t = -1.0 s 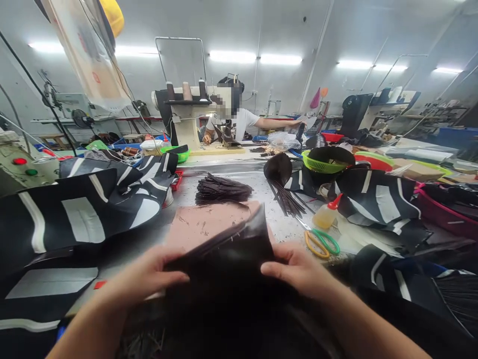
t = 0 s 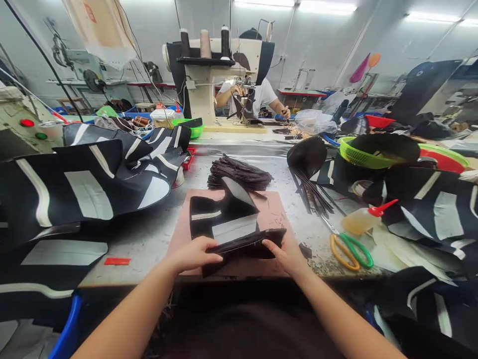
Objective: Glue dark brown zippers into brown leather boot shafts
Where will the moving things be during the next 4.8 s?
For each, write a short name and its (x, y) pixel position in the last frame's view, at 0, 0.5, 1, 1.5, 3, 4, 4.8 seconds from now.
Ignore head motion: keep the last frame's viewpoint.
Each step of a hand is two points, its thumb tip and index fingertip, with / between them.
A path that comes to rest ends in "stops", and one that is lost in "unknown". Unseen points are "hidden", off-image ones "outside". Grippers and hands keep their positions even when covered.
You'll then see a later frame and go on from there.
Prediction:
brown leather boot upper with black lining: (233, 227) (230, 229) (228, 223) (233, 233) (239, 246) (243, 237) (246, 233)
left hand: (222, 260)/(217, 264) (219, 257)/(212, 257) (201, 218)/(194, 220) (212, 272)/(212, 261) (212, 282)/(211, 265) (213, 277)/(212, 269) (230, 277)/(228, 256)
right hand: (263, 240)/(262, 238) (249, 233)/(256, 232) (208, 237)/(213, 244) unknown

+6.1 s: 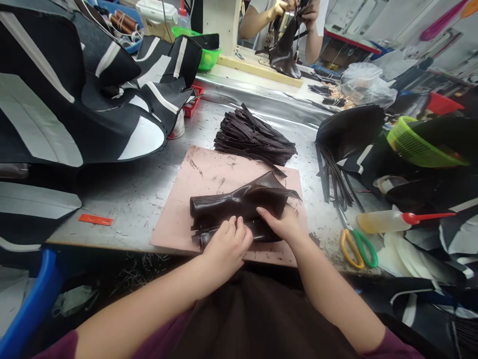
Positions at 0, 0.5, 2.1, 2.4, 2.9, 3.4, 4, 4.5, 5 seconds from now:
thin yellow and white marking pen: (340, 215) (340, 215) (340, 215) (332, 208) (316, 192) (241, 222) (241, 225) (242, 226) (247, 221)
left hand: (243, 259)/(248, 228) (258, 266)/(259, 225) (276, 260)/(268, 218) (265, 247)/(265, 220) (224, 250)/(230, 239) (224, 249)/(225, 239) stops
right hand: (259, 207)/(262, 197) (263, 209)/(263, 198) (275, 200)/(280, 184) (295, 197)/(302, 192) (299, 200)/(299, 204) (231, 220)/(231, 227) (230, 222)/(230, 229) (229, 224)/(230, 231) (236, 218)/(238, 227)

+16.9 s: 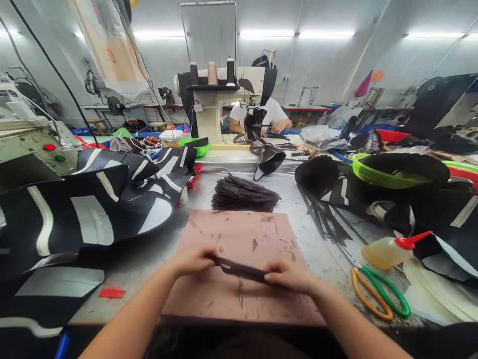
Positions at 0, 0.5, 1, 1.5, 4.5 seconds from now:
brown leather boot upper with black lining: (86, 214) (86, 214) (86, 214) (86, 214) outside
dark brown zipper: (240, 269) (258, 287) (254, 291) (257, 291) (249, 298)
left hand: (211, 265)/(218, 268) (221, 299)/(222, 293) (224, 287)/(224, 280) (219, 294)/(222, 297) outside
right hand: (268, 277)/(263, 282) (301, 269)/(290, 267) (263, 302)/(251, 291) (263, 301)/(250, 293) outside

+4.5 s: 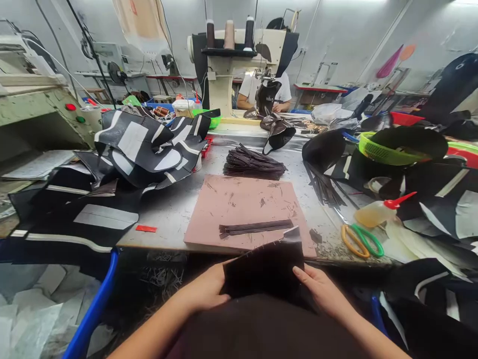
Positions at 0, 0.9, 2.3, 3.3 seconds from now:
brown leather boot upper with black lining: (263, 271) (239, 235) (236, 229) (248, 222)
left hand: (233, 293)/(242, 273) (224, 245)/(235, 241) (223, 239)/(230, 236) (246, 252)/(245, 230)
right hand: (292, 267)/(280, 265) (240, 232)/(246, 243) (244, 231)/(251, 237) (256, 224)/(263, 230)

